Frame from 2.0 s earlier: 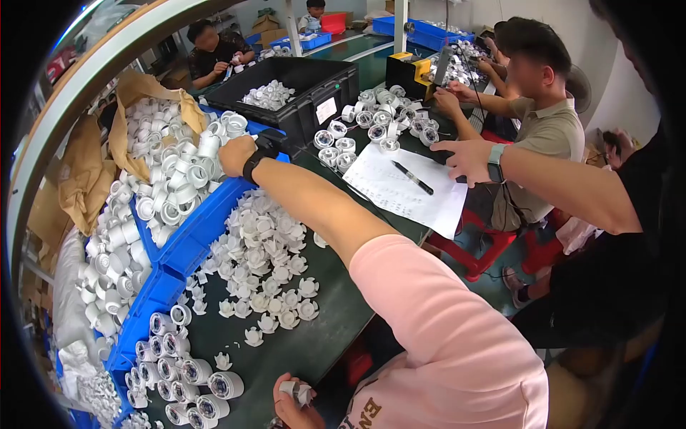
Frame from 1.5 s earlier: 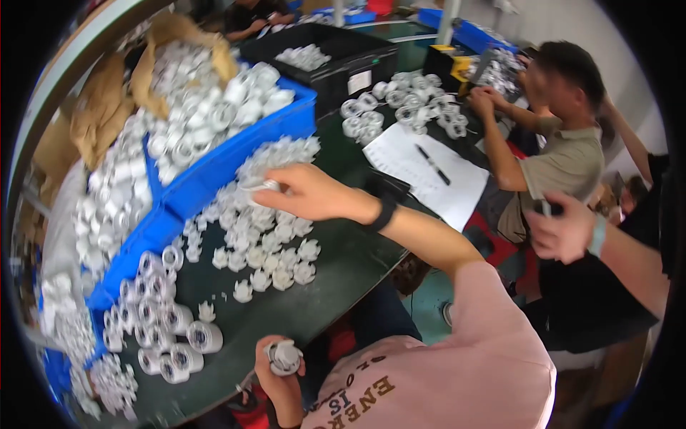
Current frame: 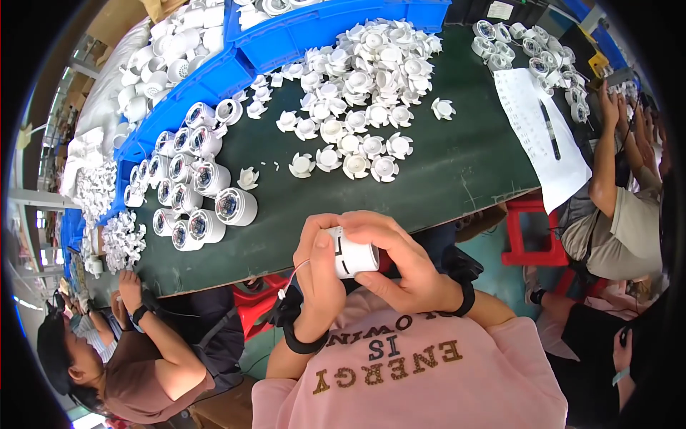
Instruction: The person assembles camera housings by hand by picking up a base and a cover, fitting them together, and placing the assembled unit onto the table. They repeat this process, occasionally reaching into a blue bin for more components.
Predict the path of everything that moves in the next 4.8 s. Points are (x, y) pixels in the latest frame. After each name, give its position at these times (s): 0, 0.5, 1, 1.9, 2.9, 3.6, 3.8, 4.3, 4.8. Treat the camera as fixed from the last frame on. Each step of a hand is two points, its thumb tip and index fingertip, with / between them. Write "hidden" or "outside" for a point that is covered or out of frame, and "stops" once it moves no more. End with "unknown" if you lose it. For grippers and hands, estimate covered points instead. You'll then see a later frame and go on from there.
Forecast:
white wired camera module: (334, 253) (344, 264) (389, 224) (428, 189) (370, 243) (317, 234) (254, 253) (241, 231) (233, 231)
white ring cover: (359, 252) (369, 264) (390, 204) (423, 171) (354, 245) hidden hidden hidden hidden
white outer housing with bracket: hidden hidden hidden (201, 51) (335, 246) (310, 226) (254, 250) (249, 231) (239, 230)
left hand: (320, 233)/(342, 225) (338, 253)/(353, 230) (403, 262)/(368, 188) (184, 54)/(183, 44) (335, 261)/(318, 202) (313, 231)/(303, 213) (245, 250)/(254, 242) (231, 228)/(234, 228) (444, 180)/(442, 140)
right hand: (358, 277)/(350, 235) (366, 299)/(354, 229) (376, 238)/(391, 175) (409, 188)/(439, 146) (374, 281)/(362, 209) (369, 213)/(356, 161) (454, 48)/(464, 31) (448, 63)/(450, 45) (484, 95)/(480, 102)

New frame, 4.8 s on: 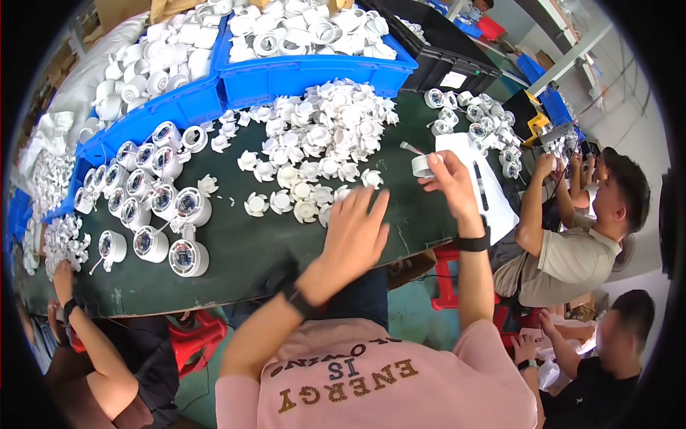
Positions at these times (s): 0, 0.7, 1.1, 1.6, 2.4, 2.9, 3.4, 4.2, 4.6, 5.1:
white wired camera module: (424, 165) (406, 177) (400, 178) (396, 179) (332, 212) (276, 242) (273, 281) (249, 312) (256, 303) (260, 302)
white petal-shaped insert: (371, 178) (371, 178) (389, 189) (385, 189) (330, 228) (285, 259) (273, 287) (259, 322) (270, 304) (273, 301)
small white plastic bracket: hidden hidden hidden hidden hidden hidden (247, 114) (82, 256) hidden hidden
left hand: (384, 227)/(385, 193) (372, 202)/(371, 180) (359, 233)/(355, 202) (369, 193)/(365, 184) (376, 242)/(381, 232) (280, 232)/(284, 210) (279, 281)/(282, 262) (242, 310)/(257, 297) (246, 291)/(266, 286) (240, 278)/(268, 278)
right hand: (427, 156)/(422, 161) (413, 183)/(413, 162) (405, 183)/(403, 163) (402, 187)/(400, 164) unknown

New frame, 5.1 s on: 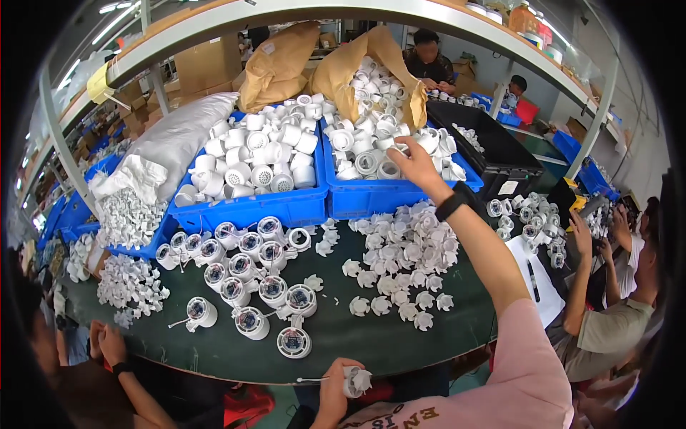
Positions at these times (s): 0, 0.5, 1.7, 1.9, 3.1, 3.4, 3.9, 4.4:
white wired camera module: (352, 381) (367, 338) (415, 342) (431, 332) (439, 382) (424, 378) (411, 385) (340, 354)
white petal-shaped insert: (361, 381) (381, 336) hidden hidden hidden hidden hidden hidden
white ring cover: (400, 150) (398, 338) (414, 328) (425, 321) (423, 397) (412, 384) hidden hidden
white outer housing with bracket: hidden hidden hidden hidden (427, 421) (411, 387) (399, 387) (339, 350)
left hand: (339, 361)/(359, 362) (362, 322)/(372, 321) (420, 356)/(403, 320) (419, 367)/(418, 318) (427, 428)/(417, 381) (407, 403)/(398, 368) (399, 400)/(384, 362) (334, 354)/(329, 339)
right hand: (391, 156)/(399, 149) (399, 355)/(396, 331) (404, 355)/(416, 314) (415, 340)/(426, 305) (442, 402)/(418, 365) (430, 397)/(414, 364) (407, 409)/(404, 364) (447, 274)/(454, 246)

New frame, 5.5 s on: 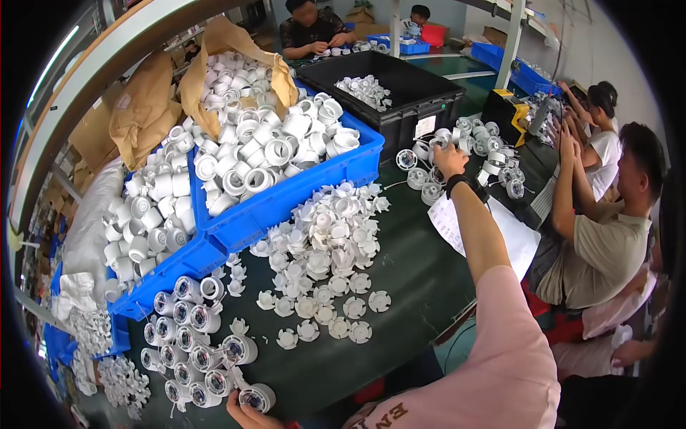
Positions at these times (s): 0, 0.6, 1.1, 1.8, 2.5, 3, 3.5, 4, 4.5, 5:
white wired camera module: hidden hidden (426, 208) (409, 273) (393, 273) (389, 266) (328, 370) (331, 391) (352, 364) (371, 357)
white petal-shaped insert: (379, 301) (379, 301) (379, 301) (396, 284) hidden hidden (328, 390) (337, 409) (366, 366) (368, 371)
white ring cover: hidden hidden hidden hidden hidden hidden hidden (267, 169) (387, 300) (403, 358)
left hand: (242, 400)/(235, 390) (246, 401)/(235, 388) (266, 394)/(236, 385) (309, 394)/(289, 387) (300, 388)/(292, 381) (319, 383)/(310, 372) (302, 361)/(333, 349) (306, 383)/(332, 371) (334, 348)/(356, 341) (372, 348)/(374, 341)
right hand: (433, 146)/(449, 144) (393, 172)/(410, 168) (424, 212)/(416, 190) (410, 279)/(407, 260) (401, 279)/(395, 254) (387, 280)/(384, 256) (329, 349)/(310, 333) (274, 178)/(272, 177) (400, 303)/(379, 304) (398, 369)/(395, 346)

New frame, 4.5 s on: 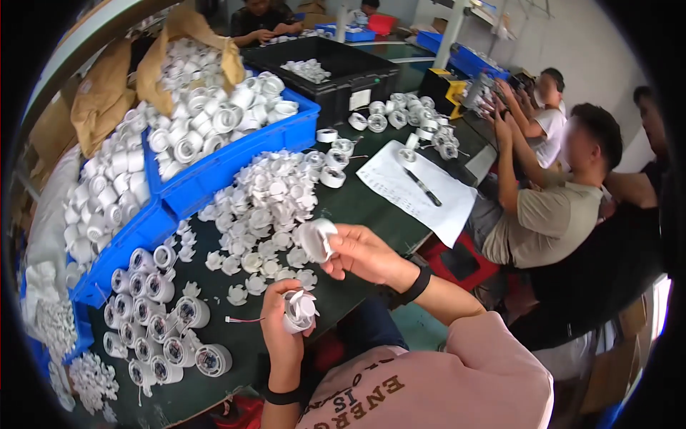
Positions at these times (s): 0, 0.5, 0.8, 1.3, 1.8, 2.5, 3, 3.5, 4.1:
white wired camera module: (294, 311) (311, 306) (312, 309) (306, 323) (297, 358) (339, 284) (329, 297) (330, 293) (320, 331)
white ring cover: (316, 240) (341, 300) (341, 303) (326, 317) (314, 352) (331, 272) (321, 286) (324, 282) (301, 330)
left hand: (273, 295)/(294, 289) (310, 294)/(313, 290) (307, 294)/(316, 292) (294, 308)/(307, 304) (287, 348)/(295, 332) (177, 230)/(162, 212) (107, 220)/(105, 216) (121, 210)/(112, 199) (285, 374)/(269, 328)
right hand: (328, 240)/(310, 247) (339, 311)/(331, 286) (340, 317)/(332, 282) (335, 336)/(316, 301) (326, 369)/(300, 339) (326, 294)/(326, 251) (317, 303)/(324, 267) (317, 300)/(327, 262) (324, 347)/(294, 297)

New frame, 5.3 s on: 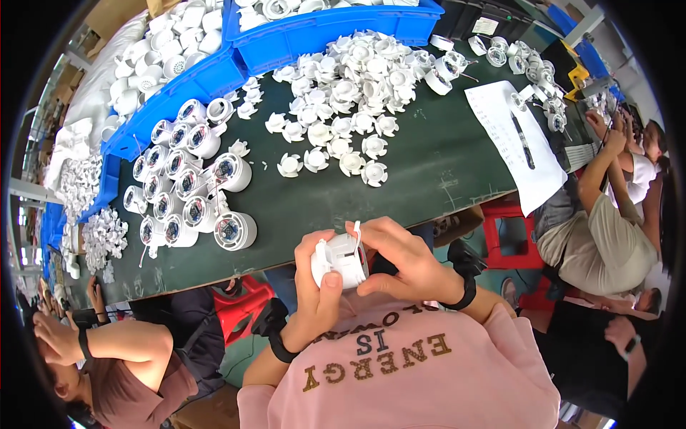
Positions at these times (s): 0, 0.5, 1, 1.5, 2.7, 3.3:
white wired camera module: (357, 261) (309, 228) (256, 210) (255, 204) stops
white outer housing with bracket: (332, 263) (300, 225) (261, 209) stops
white wired camera module: (438, 82) (438, 82) (442, 103) (431, 149) (341, 192) (316, 239)
white petal-shaped insert: (374, 173) (374, 173) (374, 173) (424, 155) (342, 208) (318, 255)
left hand: (331, 269)/(325, 231) (309, 226)/(291, 201) (253, 201)/(233, 190) (308, 233)/(307, 226) (323, 187)/(337, 167) (295, 222)/(315, 214)
right hand: (359, 290)/(352, 226) (398, 144)/(399, 109) (433, 109)/(438, 86) (429, 160)/(418, 137) (353, 181)/(332, 154) outside

